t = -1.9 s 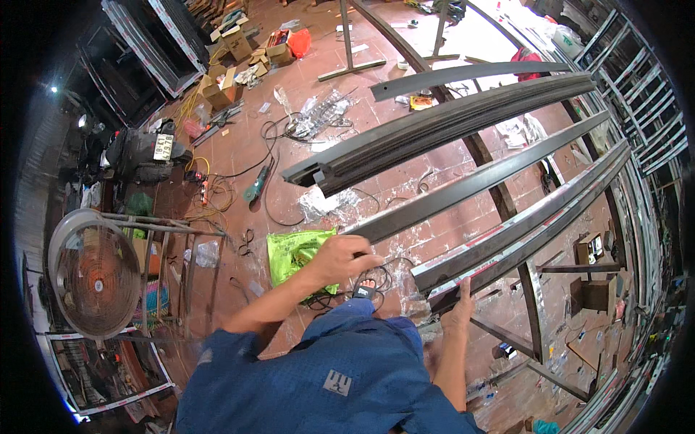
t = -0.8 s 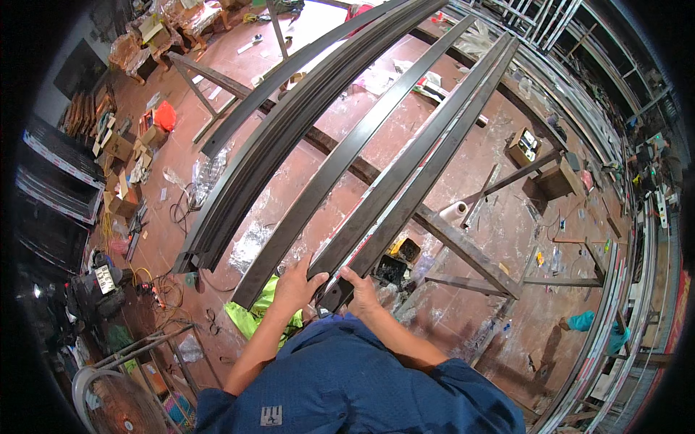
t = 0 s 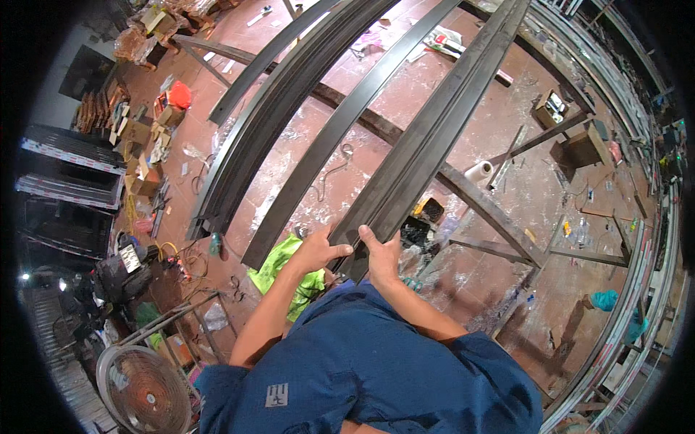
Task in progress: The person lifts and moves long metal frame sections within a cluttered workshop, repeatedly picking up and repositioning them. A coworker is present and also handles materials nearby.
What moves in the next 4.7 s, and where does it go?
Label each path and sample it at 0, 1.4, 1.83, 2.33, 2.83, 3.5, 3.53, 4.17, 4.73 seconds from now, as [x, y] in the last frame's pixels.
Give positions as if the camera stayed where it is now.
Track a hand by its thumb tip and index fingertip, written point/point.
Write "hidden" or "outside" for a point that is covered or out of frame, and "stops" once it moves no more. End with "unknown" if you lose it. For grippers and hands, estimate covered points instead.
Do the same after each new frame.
long dark metal frame section with printed tape: [443, 138] [434, 155] [441, 153] [442, 139] [448, 131] [444, 119] [445, 118] [448, 115] [446, 144]
long dark metal frame section with printed tape: [418, 132] [400, 153] [402, 148] [411, 129] [419, 118] [415, 104] [416, 103] [418, 97] [402, 123]
left hand: [354, 252]/[343, 221] [349, 249]/[342, 229] [347, 248]/[338, 231] [344, 248]/[337, 229] [350, 247]/[343, 216] [331, 233]/[331, 227] [330, 231]/[332, 226] [341, 240]/[338, 223] [344, 238]/[339, 225]
right hand: [364, 226]/[378, 217] [400, 216]/[374, 213] [411, 216]/[375, 216] [365, 226]/[379, 210] [363, 226]/[381, 212] [365, 221]/[377, 199] [364, 221]/[377, 198] [375, 218]/[374, 211] [410, 222]/[398, 217]

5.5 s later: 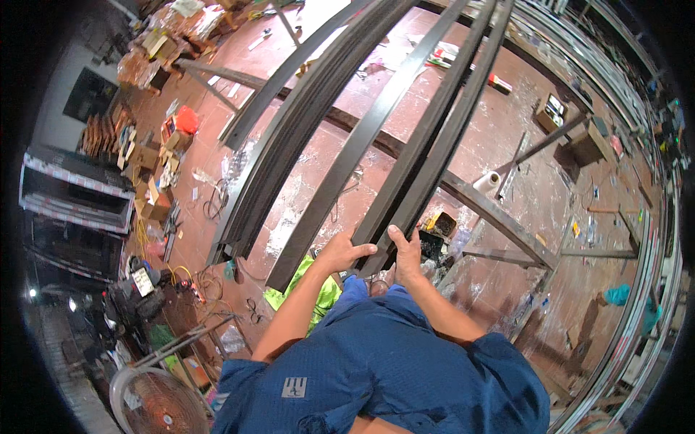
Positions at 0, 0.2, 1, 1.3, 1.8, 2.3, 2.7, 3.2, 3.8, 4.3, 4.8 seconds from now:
long dark metal frame section with printed tape: [447, 141] [447, 134] [443, 142] [440, 146] [440, 149] [444, 138] [448, 128] [452, 124] [452, 123] [451, 129] [454, 121]
long dark metal frame section with printed tape: [424, 135] [424, 131] [429, 121] stops
long smooth dark metal frame section: [361, 139] [361, 139] [366, 134] [365, 132] [366, 135] [372, 127] [373, 122] [377, 113] [363, 112] [368, 117] [368, 117]
ribbed gray metal frame section: [289, 113] [289, 113] [289, 113] [289, 113] [289, 113] [289, 113] [289, 113] [289, 113] [289, 113] [289, 113] [302, 94]
left hand: [376, 251]/[368, 227] [368, 244]/[356, 215] [310, 263]/[285, 245] [309, 262]/[285, 244] [316, 263]/[290, 248] [309, 262]/[284, 239] [309, 262]/[301, 243] [316, 261]/[301, 239] [295, 254]/[295, 249] [256, 233]/[232, 223] [248, 216]/[231, 213]

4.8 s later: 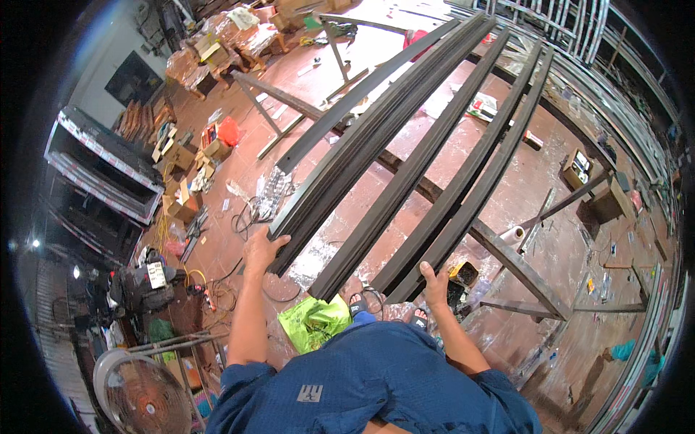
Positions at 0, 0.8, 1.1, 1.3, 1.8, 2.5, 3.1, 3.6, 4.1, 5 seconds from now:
long dark metal frame section with printed tape: [491, 176] [493, 172] [489, 172] [488, 169] [489, 175] [488, 170] [476, 167] [492, 168] [497, 186] [509, 207]
long dark metal frame section with printed tape: [471, 168] [471, 168] [471, 168] [471, 168] [471, 168] [471, 168] [471, 168] [474, 159] [480, 175] [480, 187]
ribbed gray metal frame section: [356, 132] [350, 125] [346, 128] [351, 122] [344, 119] [347, 118] [329, 124] [348, 113] stops
left hand: [288, 238]/[271, 232] [270, 211]/[265, 219] [274, 216]/[262, 221] [276, 217]/[261, 216] [274, 202]/[258, 205] [274, 201]/[258, 205] [258, 210]/[254, 210] [412, 286]/[399, 246] [430, 294]/[425, 269] [418, 301]/[400, 258]
right hand: [422, 265]/[435, 252] [425, 266]/[435, 256] [427, 267]/[437, 258] [428, 266]/[436, 256] [434, 264]/[443, 255] [433, 263]/[441, 254] [422, 261]/[430, 250] [433, 255]/[440, 253] [445, 263]/[452, 259] [443, 277]/[443, 270]

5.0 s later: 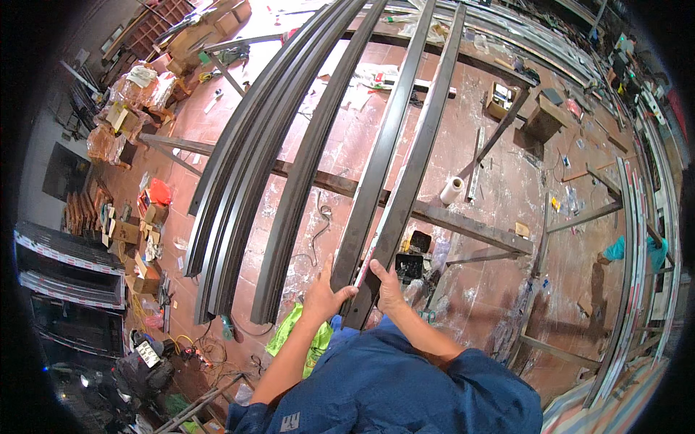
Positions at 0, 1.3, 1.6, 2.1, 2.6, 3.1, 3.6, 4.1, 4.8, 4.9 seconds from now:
long dark metal frame section with printed tape: [380, 157] [396, 160] stops
long smooth dark metal frame section: [307, 157] [323, 134] [331, 145] [328, 154] [341, 142] [352, 137] [350, 159] stops
long grooved dark metal frame section: [264, 157] [264, 157] [264, 157] [264, 157] [264, 157] [264, 157] [271, 142] [287, 148] stops
left hand: [357, 292]/[325, 256] [284, 287]/[260, 270] [289, 299]/[265, 280] [292, 299]/[273, 281] [278, 291]/[260, 272] [270, 291]/[247, 268] [243, 271]/[215, 261] [262, 290]/[251, 272] [261, 290]/[237, 279] [262, 287]/[235, 276]
right hand: [372, 260]/[373, 252] [369, 267]/[377, 250] [367, 268]/[373, 250] [367, 267]/[371, 252] [362, 266]/[367, 249] [358, 266]/[366, 249] [363, 268]/[368, 254] stops

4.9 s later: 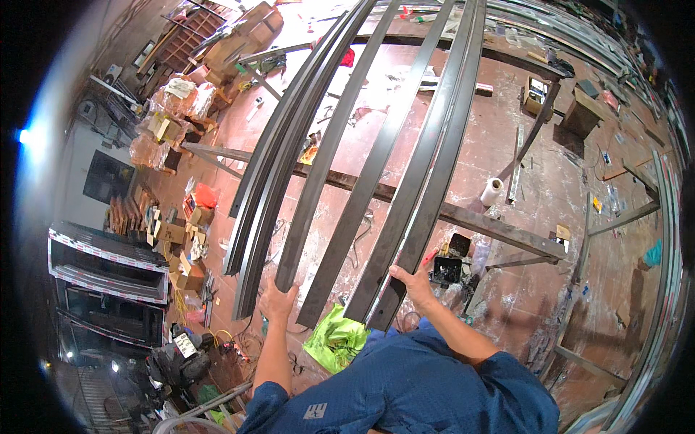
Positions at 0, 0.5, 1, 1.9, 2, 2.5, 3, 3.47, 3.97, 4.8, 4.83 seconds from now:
long dark metal frame section with printed tape: [445, 163] [446, 163] [446, 165] [445, 168] [444, 167] [444, 165] [453, 173] [494, 191] [508, 181] [619, 271] [621, 276]
long dark metal frame section with printed tape: [421, 159] [421, 159] [421, 159] [421, 159] [421, 159] [421, 159] [421, 159] [474, 187] [492, 178] [617, 280] [621, 286]
long smooth dark metal frame section: [375, 164] [375, 164] [375, 164] [375, 164] [378, 165] [387, 167] [400, 159] stops
long grooved dark metal frame section: [326, 152] [330, 150] [341, 149] [354, 158] [355, 158] [362, 160] [368, 159] [383, 146] stops
left hand: [296, 285]/[272, 274] [289, 281]/[265, 266] [303, 279]/[281, 267] [311, 284]/[292, 272] [316, 288]/[296, 274] [328, 296]/[303, 277] [348, 282]/[329, 254] [460, 262]/[464, 264] [473, 266]/[488, 276] [588, 297]/[593, 298] [594, 302]/[598, 304]
right hand: [392, 268]/[398, 256] [392, 268]/[400, 257] [394, 268]/[400, 254] [394, 267]/[400, 255] [392, 267]/[398, 255] [394, 267]/[386, 269] [411, 282]/[398, 282] [459, 316]/[477, 294] [452, 345]/[501, 326] outside/[588, 411] outside/[588, 414]

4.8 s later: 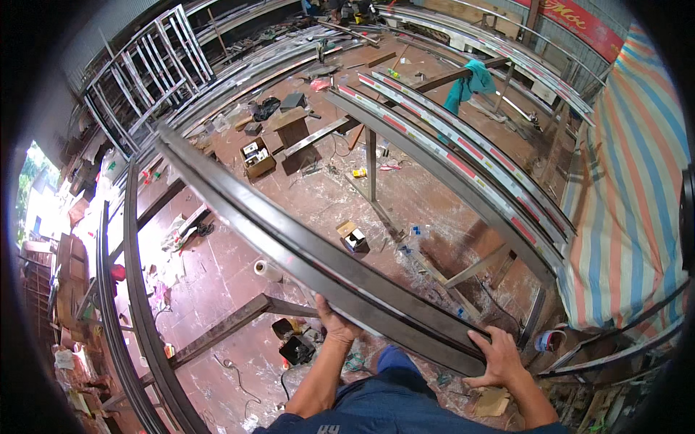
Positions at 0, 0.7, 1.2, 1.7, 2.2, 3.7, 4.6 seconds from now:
long dark metal frame section with printed tape: [315, 252] [454, 191] [483, 181] [493, 170] [475, 157] [395, 137] [405, 182]
long dark metal frame section with printed tape: [301, 271] [439, 202] [464, 190] [476, 182] [462, 167] [385, 146] [399, 189]
long smooth dark metal frame section: [142, 304] [142, 304] [142, 304] [142, 304] [142, 304] [142, 304] [153, 334]
long grooved dark metal frame section: [134, 308] [134, 308] [134, 308] [134, 308] [134, 308] [134, 308] [145, 340]
left hand: [314, 297]/[344, 279] [440, 241]/[461, 241] [438, 200]/[451, 201] [445, 196]/[450, 209] [315, 347]/[310, 354] [258, 365]/[244, 361] [228, 415]/[228, 411]
right hand: [464, 385]/[471, 334] [535, 368]/[552, 323] [544, 334]/[558, 303] [550, 309]/[571, 284] [537, 283]/[560, 262] [467, 196]/[473, 188] [235, 427]/[235, 399]

